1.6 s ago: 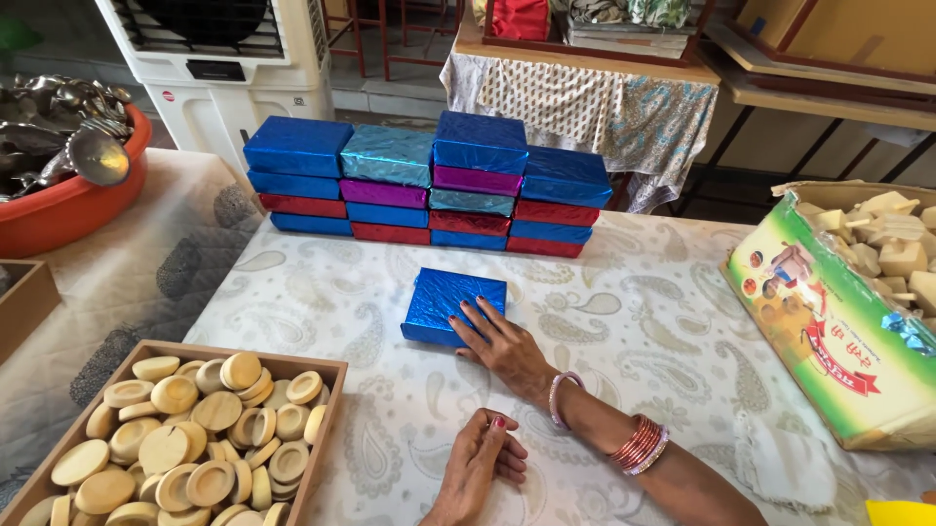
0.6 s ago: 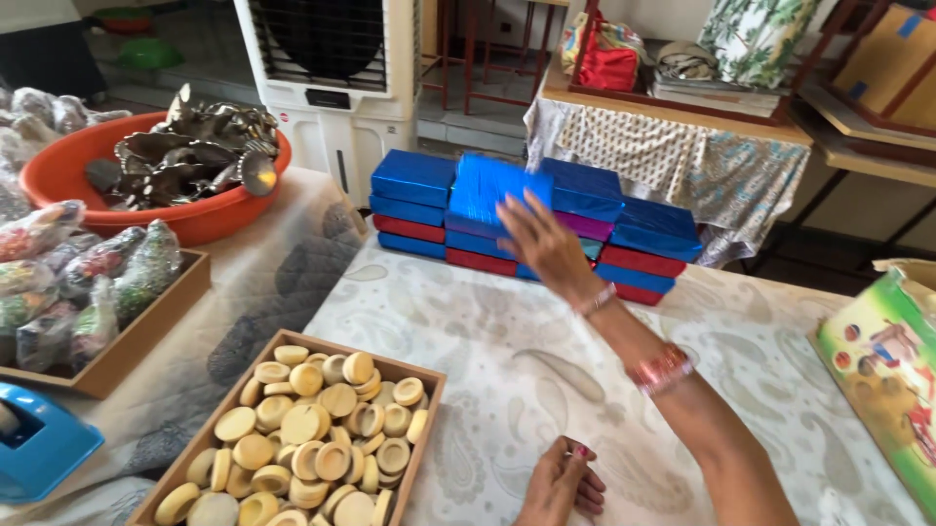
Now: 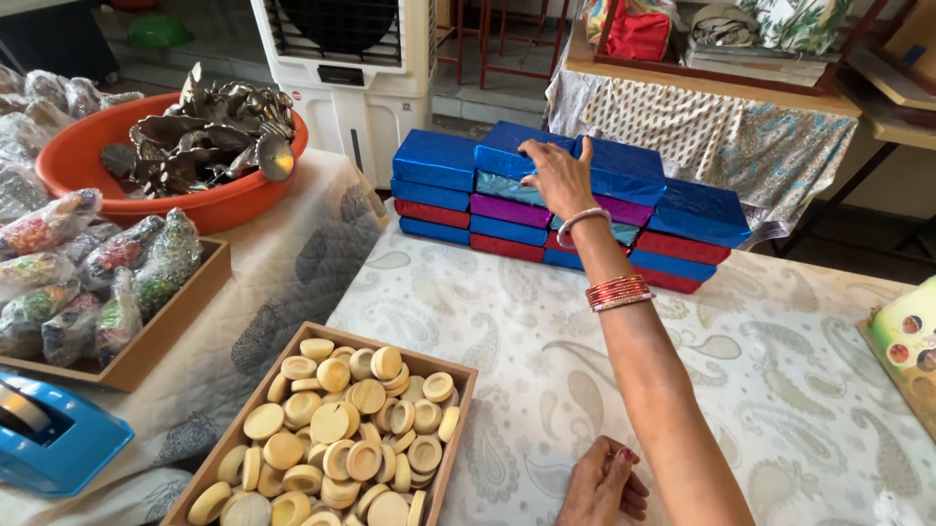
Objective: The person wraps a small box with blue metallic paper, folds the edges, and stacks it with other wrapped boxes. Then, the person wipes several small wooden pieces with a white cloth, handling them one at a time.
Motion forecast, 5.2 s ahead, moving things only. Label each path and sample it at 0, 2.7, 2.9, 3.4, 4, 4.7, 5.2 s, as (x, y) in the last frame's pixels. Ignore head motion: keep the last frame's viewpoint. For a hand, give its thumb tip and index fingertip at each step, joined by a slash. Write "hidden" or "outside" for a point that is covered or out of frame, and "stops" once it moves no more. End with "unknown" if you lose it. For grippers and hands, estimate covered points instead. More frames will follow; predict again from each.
left hand: (624, 451)/(632, 463) (666, 490)/(674, 493) (659, 484)/(665, 487) (602, 460)/(612, 466) (602, 459)/(614, 469) (639, 473)/(652, 483) (644, 484)/(656, 493)

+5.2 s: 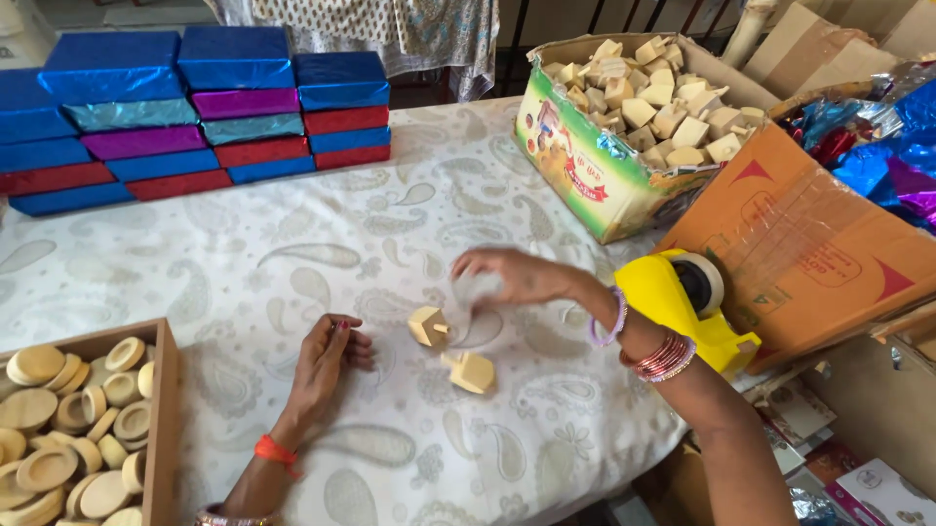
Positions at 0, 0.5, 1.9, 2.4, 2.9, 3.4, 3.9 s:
wooden spinning top: (429, 326) (429, 326) (423, 348) (385, 333) (381, 346) (384, 327) (378, 359)
white cloth: (563, 259) (549, 265) (342, 330) (370, 337) (365, 321) (367, 338) (363, 325)
left hand: (342, 324)/(358, 326) (345, 323)/(356, 322) (350, 317)/(354, 305) (353, 328)/(399, 316) (353, 325)/(394, 311) (364, 332)/(415, 320) (339, 325)/(393, 313)
right hand: (479, 313)/(462, 277) (555, 257)/(549, 237) (412, 367)/(403, 323) (390, 357)/(377, 316) (391, 367)/(383, 318) (397, 364)/(373, 333) (390, 378)/(372, 335)

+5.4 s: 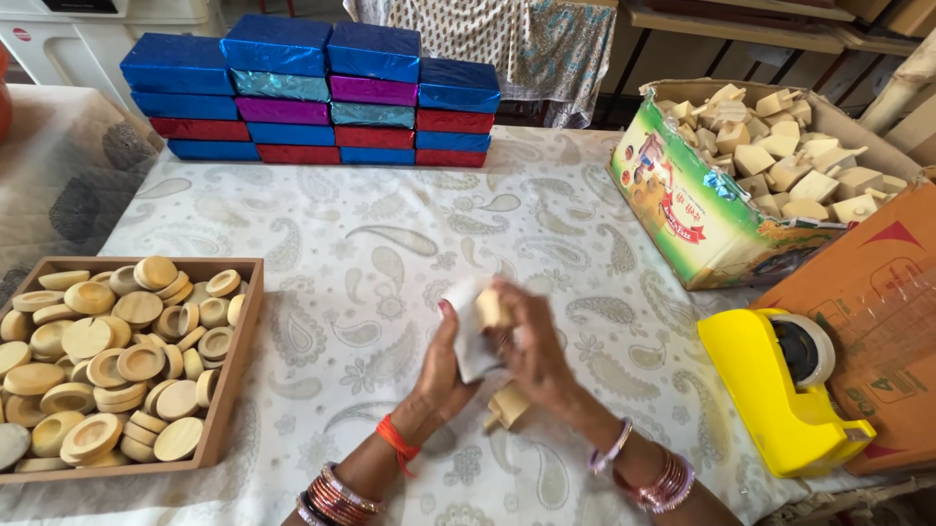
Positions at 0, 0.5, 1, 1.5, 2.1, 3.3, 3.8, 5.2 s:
wooden spinning top: (493, 308) (507, 291) (515, 285) (513, 294) (488, 318) (497, 296) (515, 287) (460, 310)
white cloth: (472, 333) (486, 333) (491, 338) (496, 347) (469, 325) (479, 330) (487, 345) (493, 330)
left hand: (438, 303)/(489, 305) (446, 305)/(495, 308) (450, 305)/(501, 309) (459, 311)/(508, 316) (447, 304)/(494, 304) (443, 305)/(494, 309) (452, 307)/(497, 306) (463, 301)/(468, 295)
right hand: (492, 328)/(496, 291) (494, 320)/(504, 279) (500, 313)/(509, 273) (498, 321)/(492, 281) (480, 344)/(494, 291) (490, 324)/(502, 273) (508, 307)/(519, 268) (511, 307)/(517, 284)

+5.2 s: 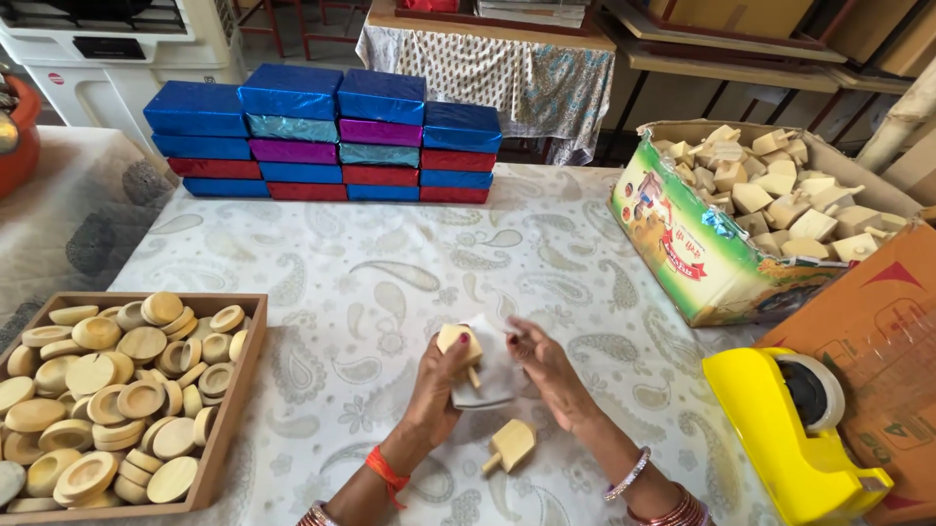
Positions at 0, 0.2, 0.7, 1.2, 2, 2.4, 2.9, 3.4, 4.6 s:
wooden spinning top: (458, 345) (460, 343) (440, 349) (482, 356) (472, 327) (480, 332) (492, 339) (504, 347) hidden
white cloth: (491, 365) (496, 360) (499, 363) (485, 345) (492, 326) (476, 336) (493, 332) (519, 313) (497, 333)
left hand: (460, 336)/(467, 330) (478, 348)/(467, 328) (453, 342)/(437, 335) (489, 367)/(485, 344) (475, 343)/(468, 324) (464, 339)/(463, 320) (483, 352)/(472, 311) (510, 366)/(478, 318) (493, 361)/(472, 319)
right hand: (509, 342)/(516, 319) (495, 351)/(491, 337) (524, 337)/(510, 341) (496, 352)/(489, 334) (499, 353)/(497, 314) (491, 354)/(481, 311) (508, 345)/(495, 307) (524, 330)/(504, 323) (507, 352)/(508, 315)

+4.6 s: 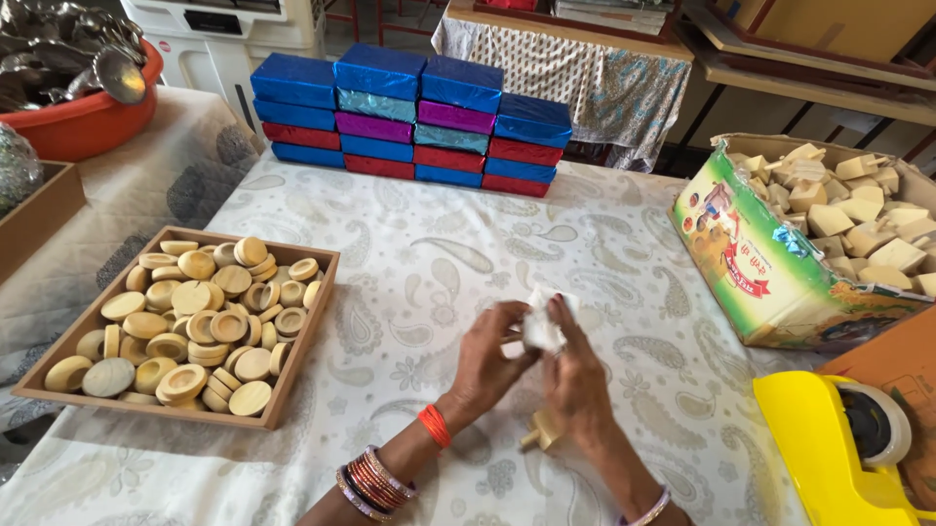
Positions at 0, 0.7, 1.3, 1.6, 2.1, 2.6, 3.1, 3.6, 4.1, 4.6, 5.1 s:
wooden spinning top: hidden hidden hidden (530, 324) (529, 322) (527, 319) (525, 317) (517, 305) (527, 312) (538, 319) (550, 327)
white cloth: (544, 321) (539, 326) (550, 320) (552, 318) (537, 319) (530, 328) (536, 329) (527, 325) (542, 319) (554, 311) (586, 316)
left hand: (537, 349)/(521, 304) (538, 347)/(515, 310) (542, 343)/(526, 330) (539, 337)/(523, 329) (532, 338)/(518, 321) (533, 347)/(519, 312) (538, 342)/(509, 290) (519, 332)/(513, 299) (524, 341)/(528, 311) (529, 341)/(536, 319) (532, 332)/(544, 317)
right hand: (552, 341)/(558, 305) (538, 353)/(552, 308) (560, 334)/(557, 301) (552, 342)/(549, 313) (541, 347)/(543, 309) (535, 352)/(534, 308) (542, 353)/(544, 308) (531, 354)/(539, 306) (537, 350)/(558, 295) (537, 355)/(567, 290) (639, 304)/(579, 292)

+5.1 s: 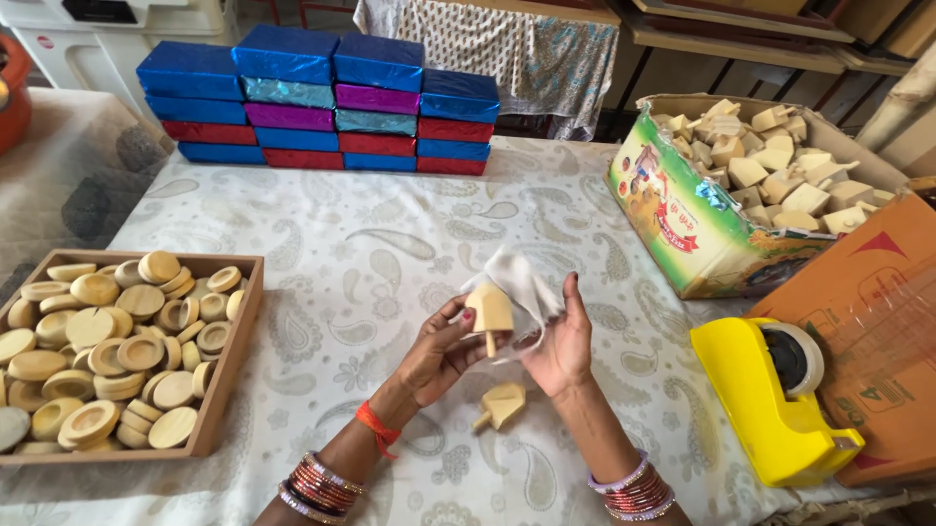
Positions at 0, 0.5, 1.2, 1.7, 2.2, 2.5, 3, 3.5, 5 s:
wooden spinning top: (490, 308) (475, 298) (478, 302) (462, 294) (457, 281) (493, 304) (490, 308) (484, 303) (453, 296)
white cloth: (522, 294) (516, 287) (505, 306) (486, 307) (469, 305) (517, 285) (511, 286) (513, 297) (474, 316)
left hand: (473, 316)/(484, 299) (455, 301)/(471, 293) (465, 309)/(470, 289) (468, 313)/(462, 285) (457, 307)/(455, 281) (476, 316)/(480, 289) (482, 319)/(481, 290) (480, 322)/(476, 297) (460, 313)/(455, 295)
right hand: (571, 276)/(515, 270) (527, 305)/(528, 289) (508, 320)/(494, 289) (486, 325)/(485, 280) (477, 331)/(477, 282) (519, 301)/(487, 305) (515, 305)/(485, 320) (506, 311)/(502, 279) (490, 317)/(490, 276)

